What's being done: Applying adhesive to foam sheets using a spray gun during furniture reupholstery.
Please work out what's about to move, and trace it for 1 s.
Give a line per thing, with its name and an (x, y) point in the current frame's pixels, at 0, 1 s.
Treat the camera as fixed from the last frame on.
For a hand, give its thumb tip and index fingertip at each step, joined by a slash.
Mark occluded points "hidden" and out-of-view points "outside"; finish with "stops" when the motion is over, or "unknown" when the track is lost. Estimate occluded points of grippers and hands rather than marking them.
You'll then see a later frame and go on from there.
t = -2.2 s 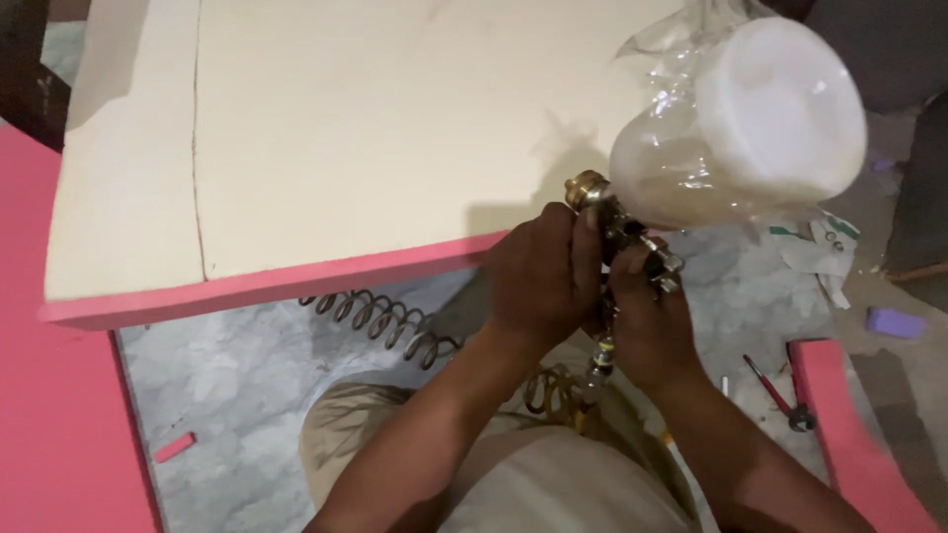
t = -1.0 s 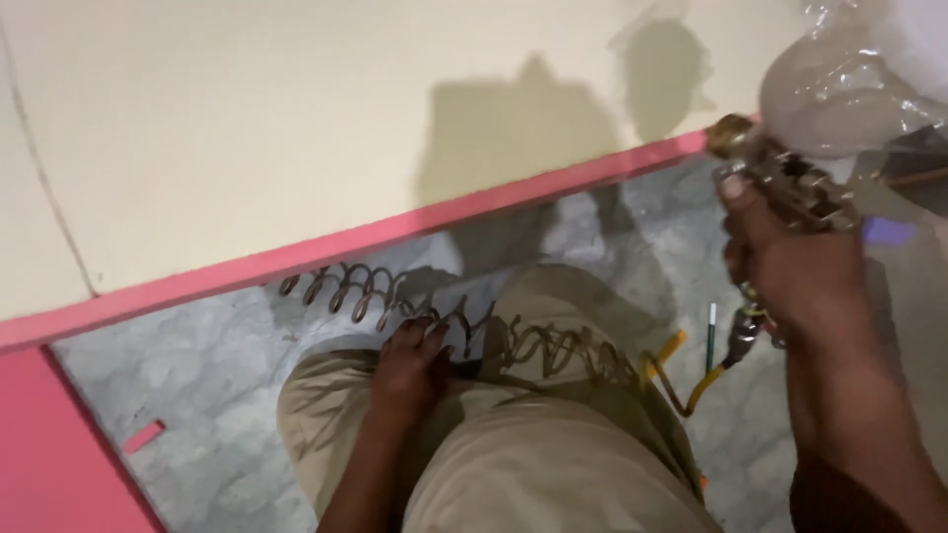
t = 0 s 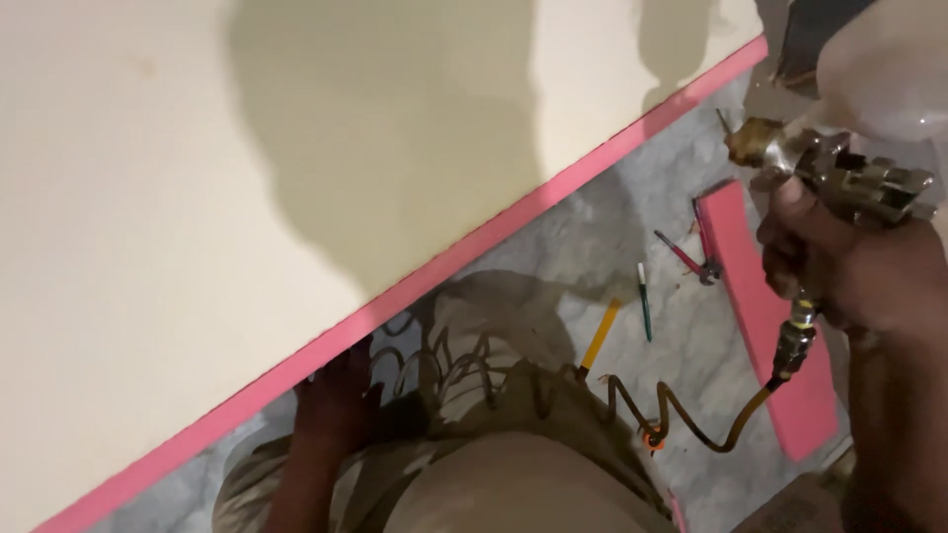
metal spray gun with plastic cup and coiled air hose: (837, 170) (846, 98)
left hand: (380, 393)/(360, 331) (409, 395)/(397, 357)
right hand: (789, 178)/(791, 172) (794, 107)/(792, 99)

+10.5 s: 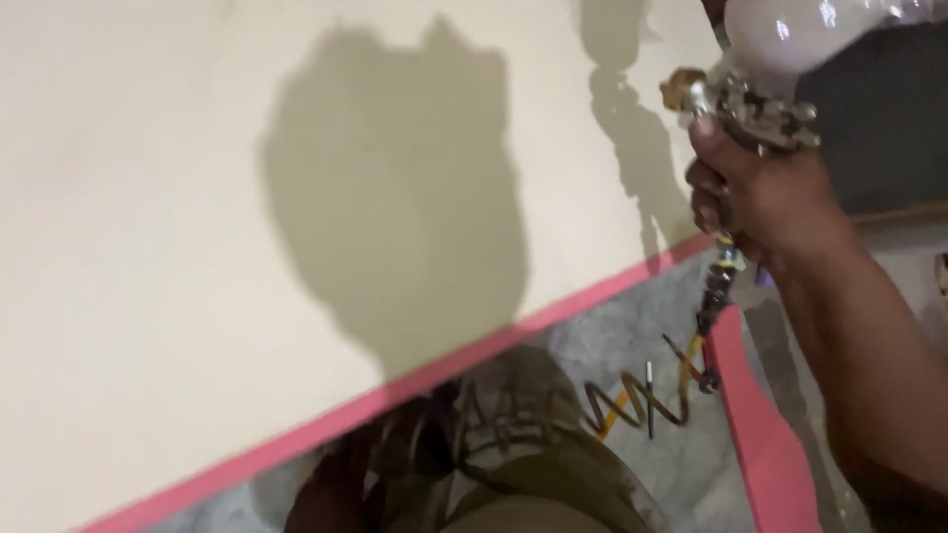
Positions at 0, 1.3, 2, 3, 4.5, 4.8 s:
metal spray gun with plastic cup and coiled air hose: (741, 107) (753, 139) (737, 149) (697, 235) (609, 243) (607, 242)
left hand: (389, 516)/(370, 458) (762, 226)/(768, 216) (767, 238)/(751, 220) (417, 411)/(414, 394) (654, 320)/(660, 299) (652, 325)/(662, 297)
right hand: (691, 127)/(687, 145) (632, 224)/(638, 230) (630, 224)/(628, 228) (649, 262)/(648, 246) (576, 328)/(577, 299) (576, 323)/(573, 315)

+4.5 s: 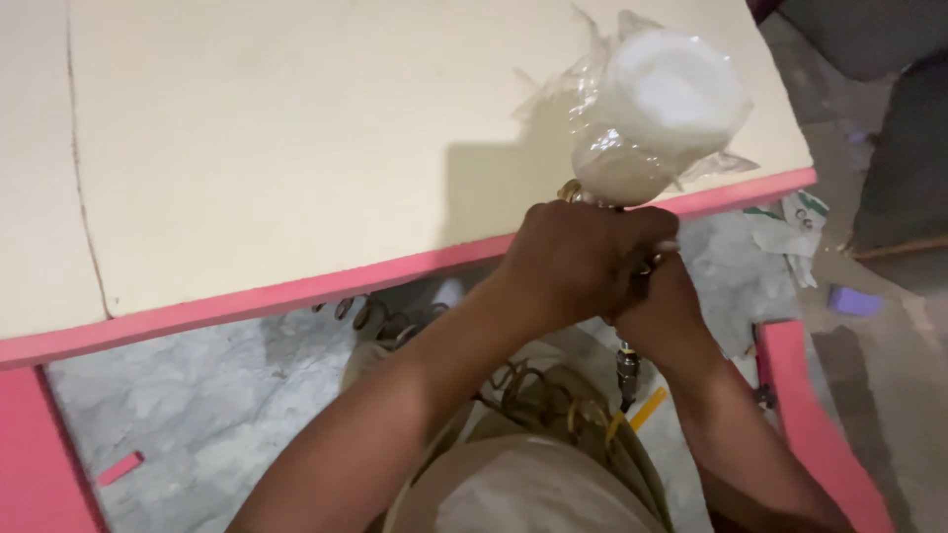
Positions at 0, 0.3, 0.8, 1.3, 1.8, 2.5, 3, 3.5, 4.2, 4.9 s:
metal spray gun with plastic cup and coiled air hose: (622, 192) (622, 193) (617, 204) (646, 211) (650, 193) (583, 111) (507, 59) (445, 10) outside outside
left hand: (659, 255)/(665, 234) (653, 254)/(665, 230) (629, 275)/(653, 238) (630, 319)/(663, 266) (387, 418)/(389, 393) (409, 401)/(401, 384) (419, 392)/(409, 374) (419, 383)/(412, 373) (421, 380)/(410, 369) (419, 370)/(413, 363)
right hand: (597, 283)/(598, 255) (601, 285)/(597, 277) (597, 288)/(598, 267) (614, 243)/(612, 226) (600, 223)/(608, 197) (546, 123)/(557, 141) (479, 72)/(503, 104) (415, 19)/(450, 68) outside outside/(594, 31)

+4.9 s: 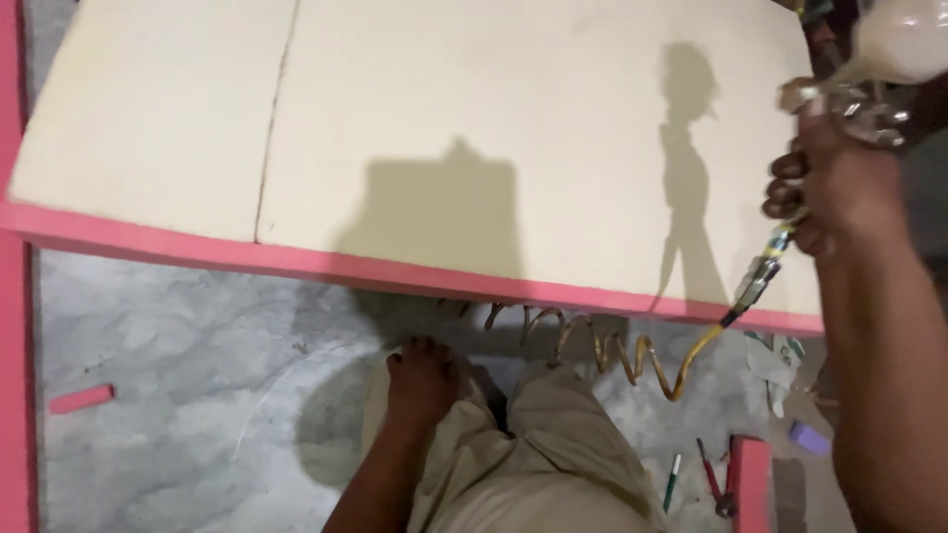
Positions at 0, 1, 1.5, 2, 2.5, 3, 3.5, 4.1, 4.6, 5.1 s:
metal spray gun with plastic cup and coiled air hose: (847, 104) (755, 41) (917, 85) outside outside outside outside outside (902, 346) (844, 352)
left hand: (452, 367)/(444, 357) (459, 362)/(450, 349) (455, 365)/(447, 351) (454, 361)/(445, 355) (448, 362)/(440, 348) (452, 360)/(444, 347) (449, 362)/(441, 349) (447, 350)/(441, 340) (444, 341)/(438, 334) (453, 341)/(445, 334)
right hand: (810, 105)/(797, 142) (715, 53)/(689, 90) (871, 66)/(849, 105) outside outside outside outside/(947, 368) (906, 347)/(894, 352) (856, 343)/(843, 357) (811, 352)/(785, 339)

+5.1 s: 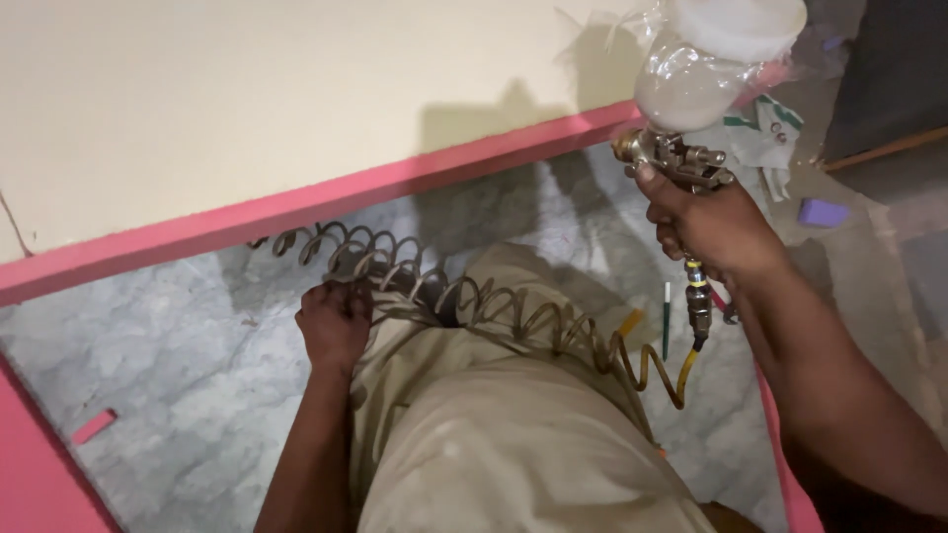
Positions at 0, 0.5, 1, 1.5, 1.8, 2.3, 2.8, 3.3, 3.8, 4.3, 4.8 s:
metal spray gun with plastic cup and coiled air hose: (675, 155) (681, 160) (644, 179) (586, 196) (548, 206) (490, 223) (456, 230) (483, 224) (453, 217) stops
left hand: (360, 297)/(354, 293) (356, 294)/(352, 292) (356, 301)/(352, 294) (358, 302)/(358, 289) (360, 305)/(356, 290) (358, 310)/(352, 291) (358, 309)/(353, 294) (364, 318)/(354, 301) (497, 289)/(484, 249) (501, 280)/(496, 247) (490, 285)/(494, 257)
right hand: (638, 171)/(624, 168) (642, 171)/(645, 184) (609, 188)/(604, 193) (552, 210)/(559, 222) (519, 225)/(526, 236) (461, 245)/(472, 249) (427, 256)/(436, 256) (457, 251)/(456, 247) (472, 263)/(454, 238) (498, 266)/(475, 256) (473, 285)/(474, 262)

